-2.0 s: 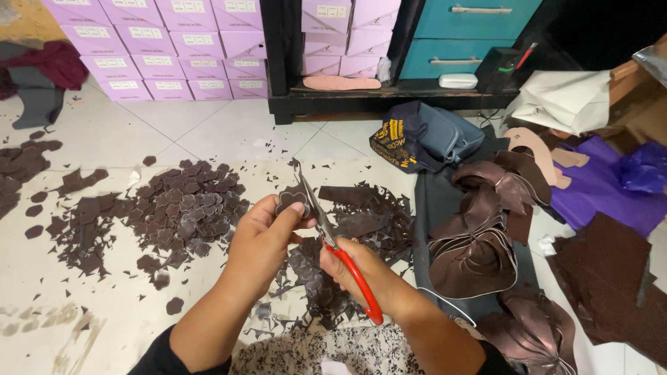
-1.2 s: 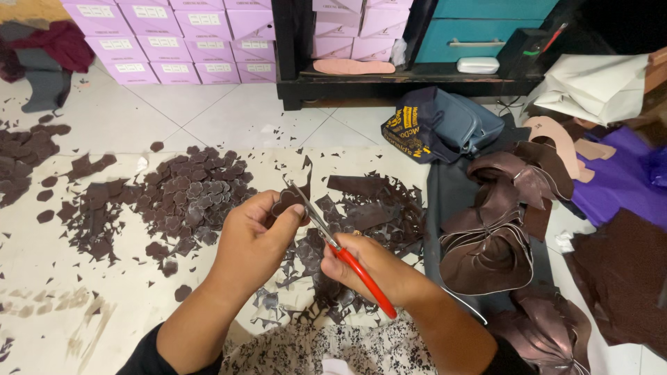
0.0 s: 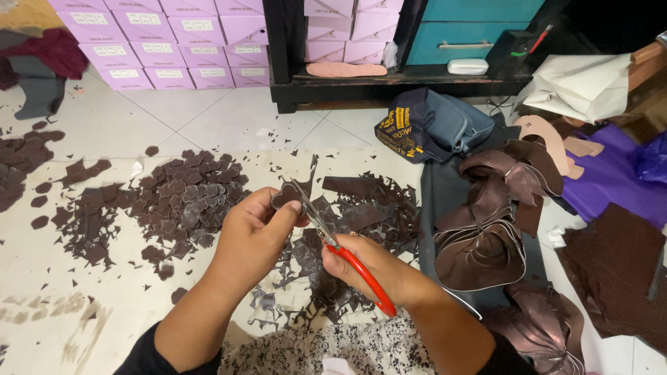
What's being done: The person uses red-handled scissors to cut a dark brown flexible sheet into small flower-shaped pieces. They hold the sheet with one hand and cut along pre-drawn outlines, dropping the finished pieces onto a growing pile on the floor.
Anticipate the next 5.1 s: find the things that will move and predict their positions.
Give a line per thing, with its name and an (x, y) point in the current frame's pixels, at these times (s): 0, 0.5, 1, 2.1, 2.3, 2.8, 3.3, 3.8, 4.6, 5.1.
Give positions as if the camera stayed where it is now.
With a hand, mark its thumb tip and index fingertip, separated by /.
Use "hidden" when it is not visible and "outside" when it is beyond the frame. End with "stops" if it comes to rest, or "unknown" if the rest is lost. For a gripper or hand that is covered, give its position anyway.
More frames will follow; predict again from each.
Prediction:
left hand: (295, 206)/(303, 208) (295, 201)/(302, 206) (293, 202)/(298, 206) (301, 198)/(291, 202) (301, 197)/(290, 204) (299, 195)/(287, 200) (304, 194)/(308, 200) (303, 193)/(308, 199) (300, 194)/(307, 199) (296, 195)/(299, 199)
right hand: (328, 256)/(339, 270) (325, 252)/(344, 265) (324, 253)/(343, 268) (325, 242)/(333, 260) (324, 241)/(336, 262) (325, 240)/(337, 262) (324, 241)/(330, 257) (330, 240)/(331, 259) (330, 241)/(336, 261) (327, 245)/(346, 266)

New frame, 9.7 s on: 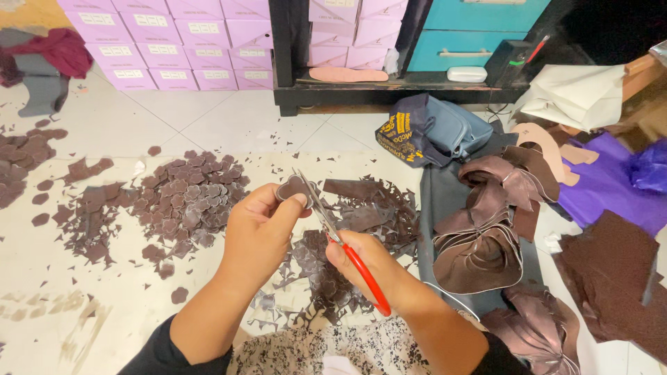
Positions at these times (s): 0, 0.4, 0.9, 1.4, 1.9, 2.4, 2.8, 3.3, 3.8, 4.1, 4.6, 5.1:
red-handled scissors: (341, 242) (340, 243) (342, 238) (341, 240) (340, 241) (340, 241) (338, 241) (359, 220) (386, 202) (383, 205) (376, 204) (381, 207)
small brown flower cutout: (294, 191) (290, 192) (302, 198) (302, 198) (296, 194) (299, 200) (292, 199) (305, 205) hidden hidden hidden hidden
left hand: (300, 197)/(307, 199) (297, 198)/(301, 197) (309, 203)/(308, 200) (306, 199)/(303, 201) (297, 196)/(298, 195) (301, 199)/(301, 201) (296, 197)/(296, 201) (310, 210)/(309, 207) (235, 198)/(220, 187) (210, 194)/(200, 182) (295, 225)/(291, 218) (319, 281)/(315, 271)
right hand: (328, 247)/(340, 264) (327, 248)/(340, 267) (334, 243)/(340, 263) (332, 242)/(341, 266) (329, 245)/(338, 268) (331, 242)/(339, 265) (331, 241)/(340, 271) (351, 220)/(352, 243) (376, 200)/(374, 225) (368, 203)/(368, 227) (356, 208)/(363, 231) (362, 211)/(370, 234)

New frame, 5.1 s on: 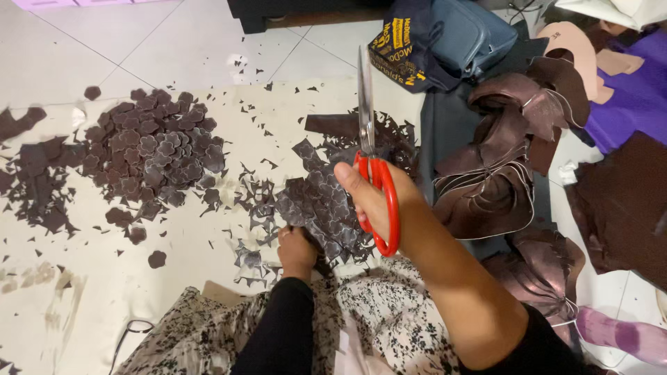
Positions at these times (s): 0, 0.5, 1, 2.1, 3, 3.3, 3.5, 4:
red-handled scissors: (369, 157) (365, 161) (363, 163) (329, 149) (354, 152) (359, 156) (350, 162) (297, 197)
brown sheet strip with flower outlines: hidden hidden hidden (281, 187) (220, 114) (242, 139) (213, 141) (188, 134)
left hand: (307, 231)/(302, 221) (303, 225)/(299, 217) (293, 215)/(284, 217) (276, 198)/(267, 200) (255, 156)/(254, 159) (282, 180)/(284, 176) (255, 165)/(255, 155) (240, 152)/(232, 146)
right hand: (342, 166)/(355, 193) (339, 177)/(353, 199) (337, 181)/(352, 202) (304, 161)/(311, 175) (307, 176)/(321, 176) (309, 186)/(321, 178) (309, 196)/(317, 184) (278, 230)/(283, 219)

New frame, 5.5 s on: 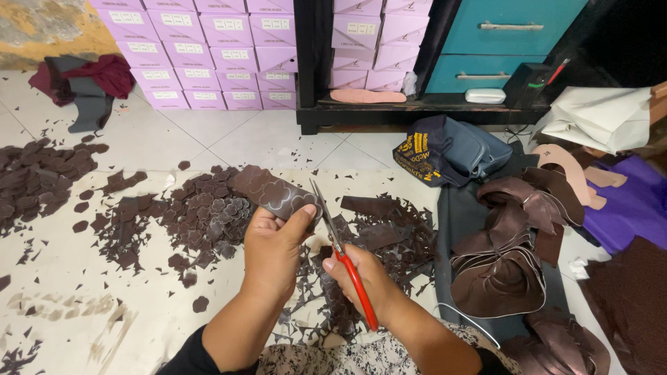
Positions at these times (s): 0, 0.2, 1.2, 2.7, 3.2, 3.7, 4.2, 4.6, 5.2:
brown sheet strip with flower outlines: (274, 194) (273, 194) (274, 194) (283, 199) (286, 197) (294, 197) stops
left hand: (308, 208)/(304, 202) (306, 209)/(301, 202) (298, 213)/(293, 199) (305, 222)/(301, 207) (308, 223)/(303, 210) (316, 228)/(315, 214) (323, 217)/(319, 212) (321, 214)/(316, 212) (319, 214)/(311, 211)
right hand: (326, 260)/(330, 271) (325, 263)/(332, 275) (329, 271)/(344, 284) (335, 273)/(347, 281) (334, 274)/(349, 277) (337, 279)/(350, 278) (342, 268)/(349, 270) (338, 265)/(343, 267) (338, 264)/(345, 272)

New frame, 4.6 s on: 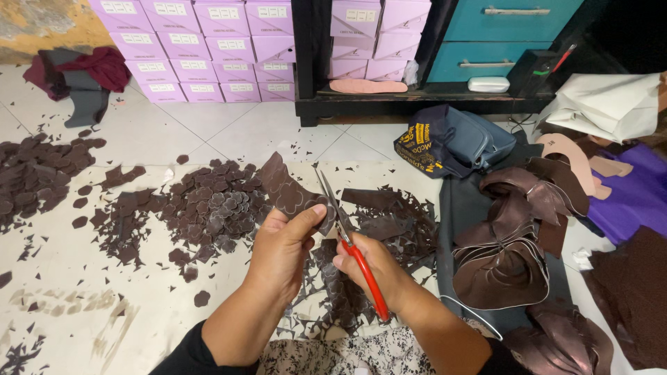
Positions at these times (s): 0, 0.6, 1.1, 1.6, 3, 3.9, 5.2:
brown sheet strip with flower outlines: (292, 193) (291, 192) (284, 194) (306, 187) (306, 181) (313, 203) (316, 184)
left hand: (319, 207)/(313, 206) (316, 207)/(309, 205) (303, 204)/(298, 196) (310, 207)/(304, 181) (307, 206)/(301, 180) (310, 220)/(295, 188) (314, 212)/(308, 202)
right hand: (336, 259)/(342, 261) (337, 258)/(344, 266) (337, 257)/(343, 264) (334, 267)/(343, 275) (334, 262)/(345, 274) (342, 272)/(356, 273) (342, 262)/(349, 271)

